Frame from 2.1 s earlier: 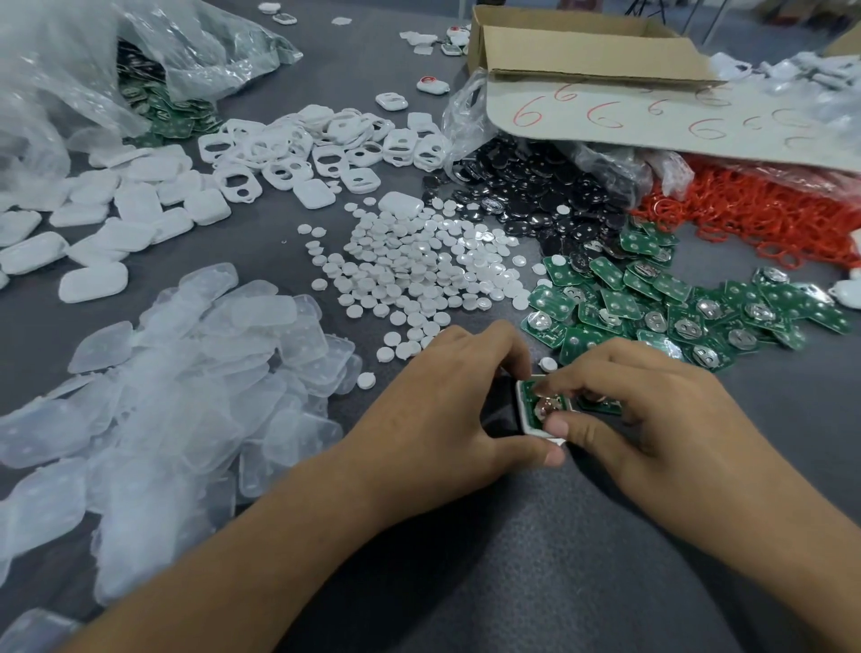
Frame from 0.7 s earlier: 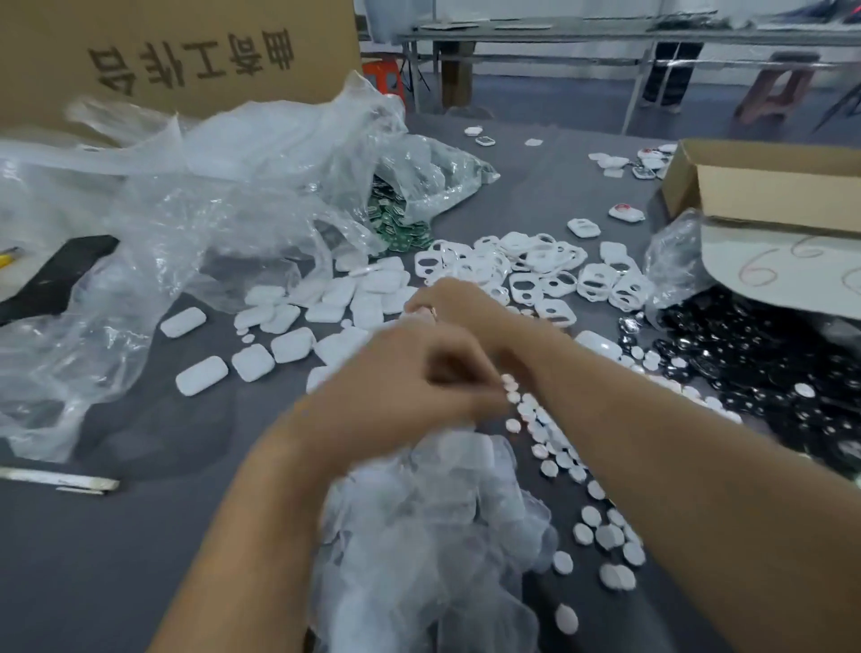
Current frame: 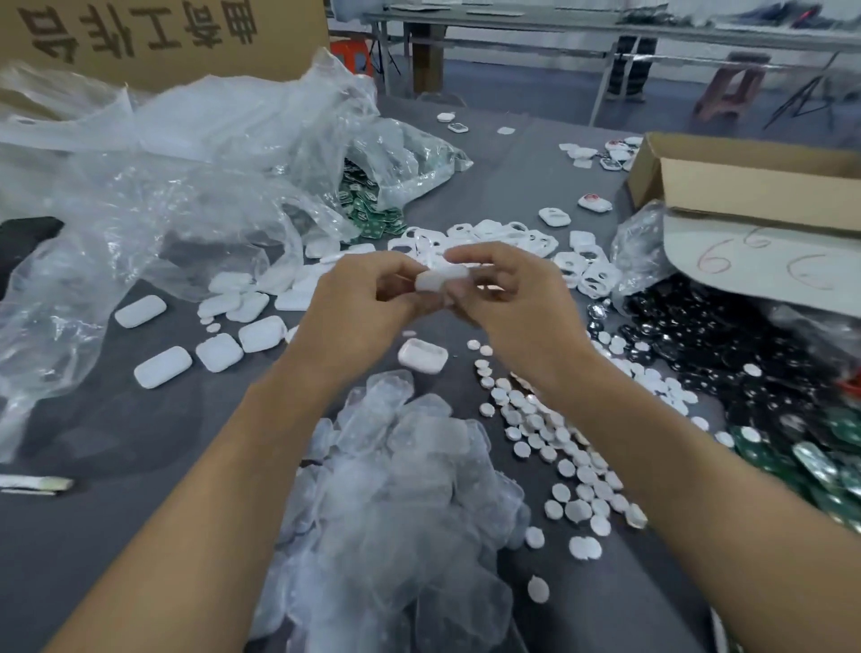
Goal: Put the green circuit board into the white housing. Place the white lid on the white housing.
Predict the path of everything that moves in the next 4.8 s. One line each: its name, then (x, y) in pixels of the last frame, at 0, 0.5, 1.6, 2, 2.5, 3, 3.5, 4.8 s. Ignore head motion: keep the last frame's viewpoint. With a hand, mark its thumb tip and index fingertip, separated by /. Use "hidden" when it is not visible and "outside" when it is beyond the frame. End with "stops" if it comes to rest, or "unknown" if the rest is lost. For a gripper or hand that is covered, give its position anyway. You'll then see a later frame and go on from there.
white housing: hidden outside outside outside outside outside (761, 639) (770, 619)
white lid: (441, 279) outside (811, 651) outside outside (767, 649) (753, 623) (760, 589)
left hand: (442, 299)/(438, 290) (822, 588)/(841, 557) outside/(785, 544) outside/(771, 541) outside/(773, 563) outside/(767, 595) outside/(759, 561) (741, 565)/(756, 547)
right hand: (452, 285)/(447, 262) outside outside/(785, 593) outside/(760, 615) outside/(741, 614) outside/(751, 624) outside/(769, 604) (782, 599)/(787, 587)

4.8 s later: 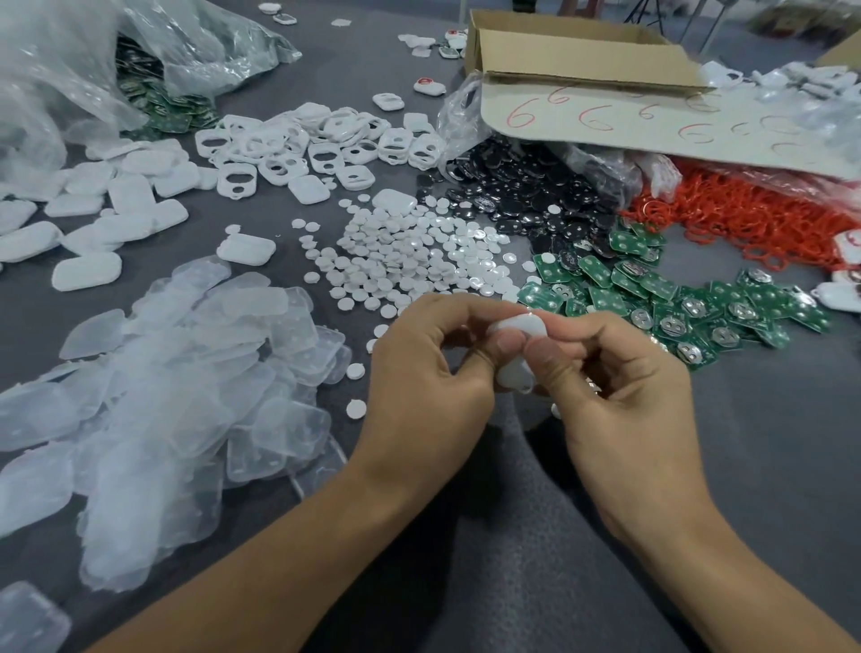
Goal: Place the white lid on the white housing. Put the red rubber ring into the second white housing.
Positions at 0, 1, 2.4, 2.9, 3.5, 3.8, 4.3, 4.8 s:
white housing: hidden hidden hidden hidden (512, 304) (554, 345) (543, 358) (516, 423)

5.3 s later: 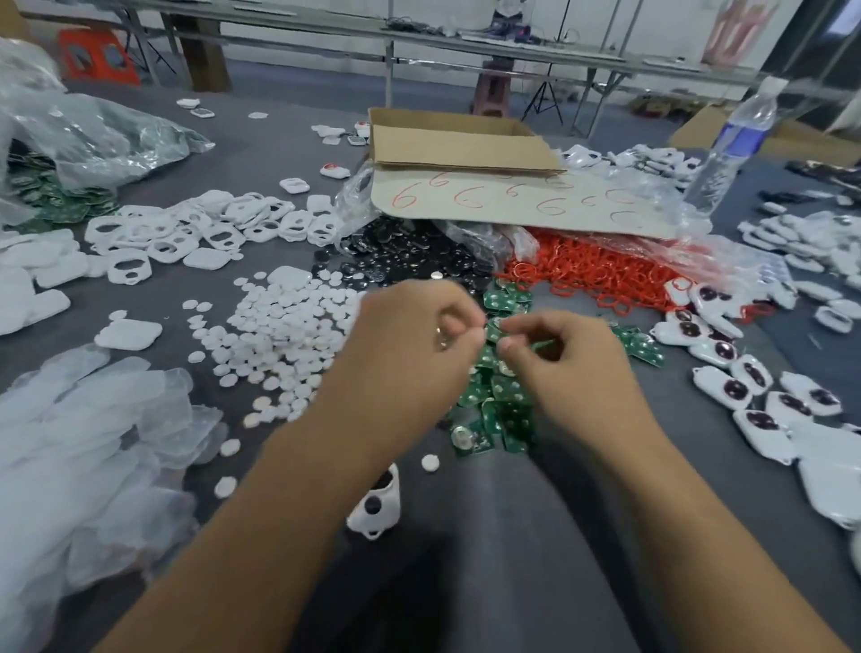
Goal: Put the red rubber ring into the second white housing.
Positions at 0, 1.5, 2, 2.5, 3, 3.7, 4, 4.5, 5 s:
white housing: (375, 502) (375, 502) (375, 502) (371, 491) (366, 492) (359, 494) (346, 478) (346, 483) (341, 493)
red rubber ring: hidden (374, 401) (376, 397) (354, 471) (351, 473) (343, 467) (340, 464) (331, 468) (339, 477)
left hand: (479, 332)/(488, 330) (369, 401)/(375, 401) (359, 390)/(364, 364) (395, 551)/(382, 387) (388, 559)/(372, 403) (405, 543)/(367, 401) (401, 476)/(371, 397) (371, 465)/(372, 420) (374, 412)/(355, 373)
right hand: (505, 339)/(497, 332) (389, 402)/(374, 394) (384, 414)/(381, 385) (355, 500)/(351, 465) (350, 509)/(350, 478) (341, 496)/(350, 470) (405, 376)/(404, 378) (441, 311)/(436, 310) (385, 430)/(360, 393)

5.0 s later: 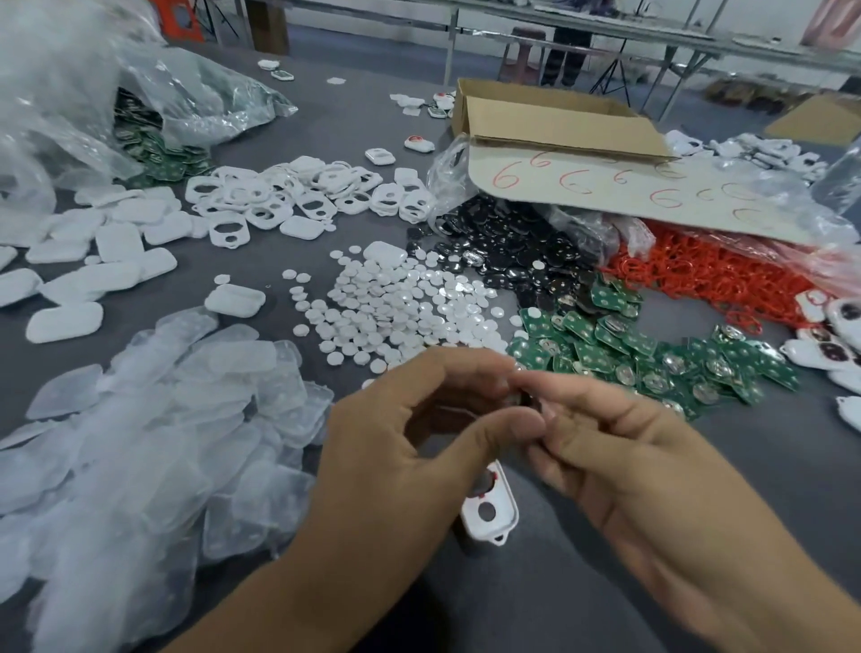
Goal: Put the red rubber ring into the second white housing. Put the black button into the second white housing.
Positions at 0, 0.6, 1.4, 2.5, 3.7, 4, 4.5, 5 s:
white housing: (488, 504) (488, 504) (488, 504) (496, 487) (484, 483) (490, 488) stops
black button: (529, 401) (530, 415) (499, 452) (496, 469) (483, 467) stops
left hand: (544, 424)/(521, 377) (529, 443)/(525, 384) (520, 601)/(504, 390) (486, 525)/(524, 428) (522, 537)/(503, 453) (531, 554)/(504, 457) (528, 569)/(507, 453) (526, 562)/(505, 451)
right hand: (544, 443)/(510, 396) (564, 432)/(520, 393) (504, 464)/(487, 434) (489, 481)/(490, 448) (577, 467)/(561, 433) (548, 512)/(550, 496) (545, 494)/(534, 475) (517, 535)/(528, 520)

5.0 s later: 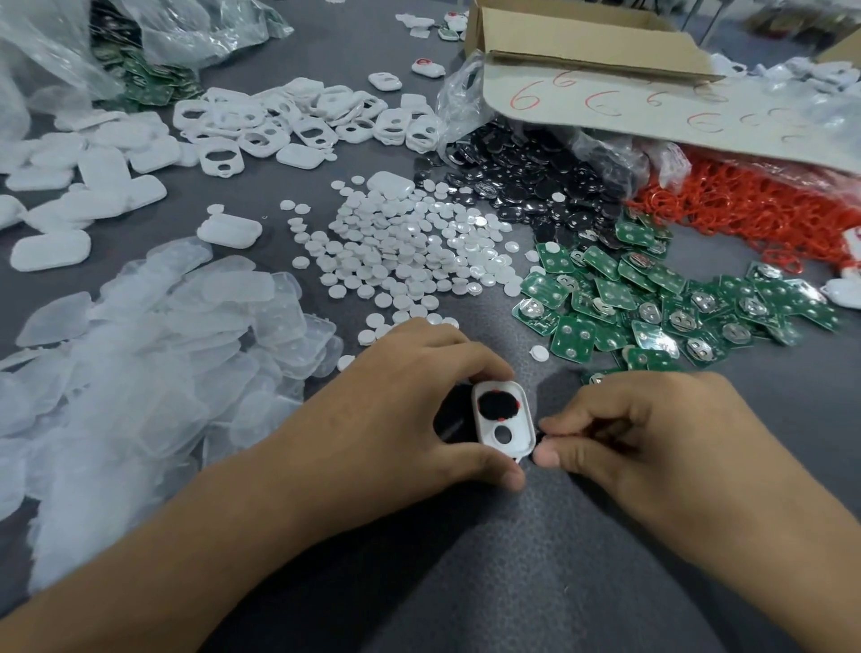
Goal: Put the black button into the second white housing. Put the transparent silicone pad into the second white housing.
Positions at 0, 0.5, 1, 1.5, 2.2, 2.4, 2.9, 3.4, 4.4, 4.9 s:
small white round button: (554, 426) (549, 440) (539, 421) (498, 437) (497, 432) (497, 430) (497, 427) (505, 424) stops
transparent silicone pad: hidden hidden hidden hidden hidden hidden hidden hidden (330, 264) (506, 340)
left hand: (538, 492)/(518, 384) (534, 490)/(516, 383) (535, 489)/(516, 383) (530, 494)/(515, 385) (531, 494)/(508, 388) (532, 494)/(495, 387) (531, 478)/(493, 381) (544, 491)/(518, 359) (326, 199)/(332, 200) (494, 356)/(492, 316)
right hand: (528, 468)/(540, 452) (550, 480)/(541, 456) (542, 448)/(536, 428) (490, 441)/(495, 439) (488, 439)/(519, 437) (490, 432)/(524, 437) (497, 424)/(516, 424) (480, 315)/(483, 306) (361, 244)/(350, 267) (527, 352)/(508, 355)

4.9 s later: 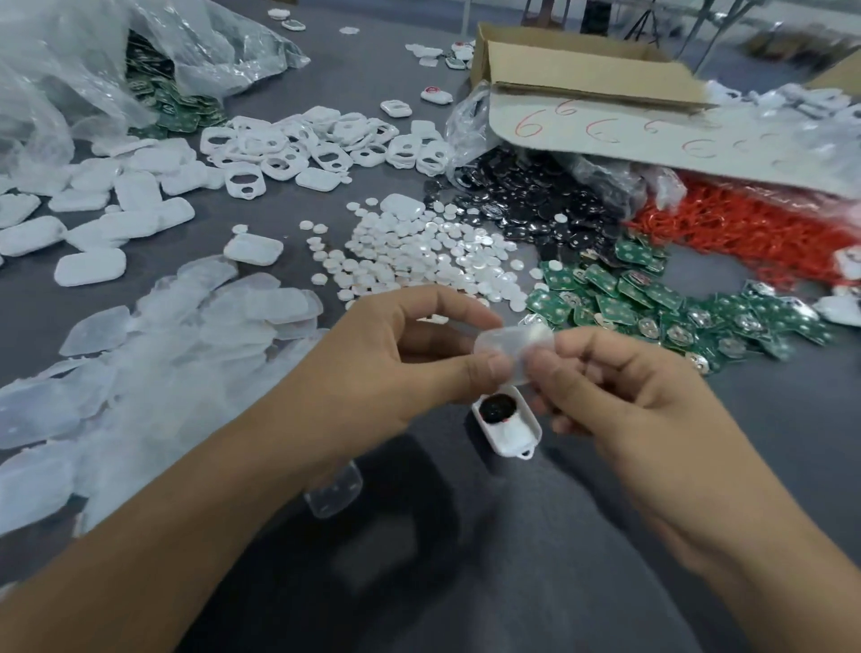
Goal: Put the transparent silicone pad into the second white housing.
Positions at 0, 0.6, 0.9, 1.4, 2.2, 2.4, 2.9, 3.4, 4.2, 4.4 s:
transparent silicone pad: (514, 353) (520, 377) (510, 366) (517, 360) (506, 417) (502, 417) stops
left hand: (504, 367)/(501, 331) (493, 361)/(497, 319) (486, 355)/(486, 311) (497, 361)/(491, 318) (501, 396)/(504, 358) (537, 463)/(528, 356) (536, 493)/(524, 377) (531, 487)/(502, 409) (535, 476)/(497, 396) (534, 474)/(495, 396)
right hand: (534, 364)/(516, 367) (541, 382)/(548, 374) (537, 366)/(538, 339) (529, 382)/(537, 343) (527, 422)/(530, 424) (524, 422)/(528, 413) (514, 428)/(525, 418) (501, 436)/(500, 429) (643, 410)/(643, 362) (645, 415)/(645, 349)

